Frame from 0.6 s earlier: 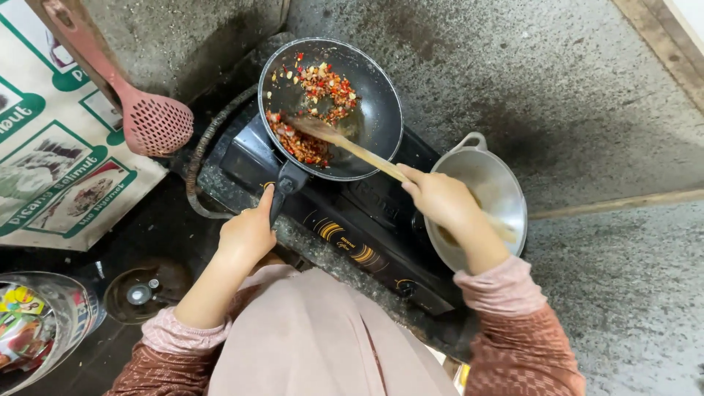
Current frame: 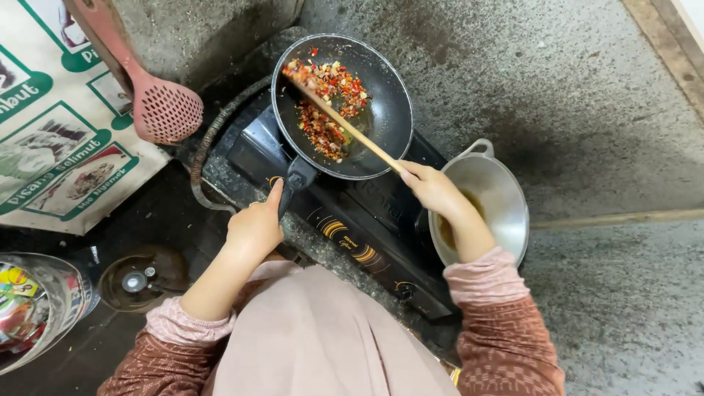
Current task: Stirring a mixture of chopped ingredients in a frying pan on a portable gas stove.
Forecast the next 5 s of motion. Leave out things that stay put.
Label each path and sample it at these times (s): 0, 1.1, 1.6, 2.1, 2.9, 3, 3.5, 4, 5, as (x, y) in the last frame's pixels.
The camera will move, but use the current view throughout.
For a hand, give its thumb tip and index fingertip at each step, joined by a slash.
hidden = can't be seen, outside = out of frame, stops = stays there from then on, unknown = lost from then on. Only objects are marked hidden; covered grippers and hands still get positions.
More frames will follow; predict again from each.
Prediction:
long wooden spatula: (387, 160) (485, 194) (468, 187) (412, 158) (456, 181) (449, 190) (470, 187) (471, 185) (454, 173)
right hand: (398, 169)/(391, 162) (482, 198)/(474, 180) (459, 185)/(455, 174) (421, 172)/(419, 159) (458, 184)/(455, 173) (448, 193)/(444, 181) (460, 187)/(457, 175) (464, 186)/(465, 175) (451, 174)/(446, 162)

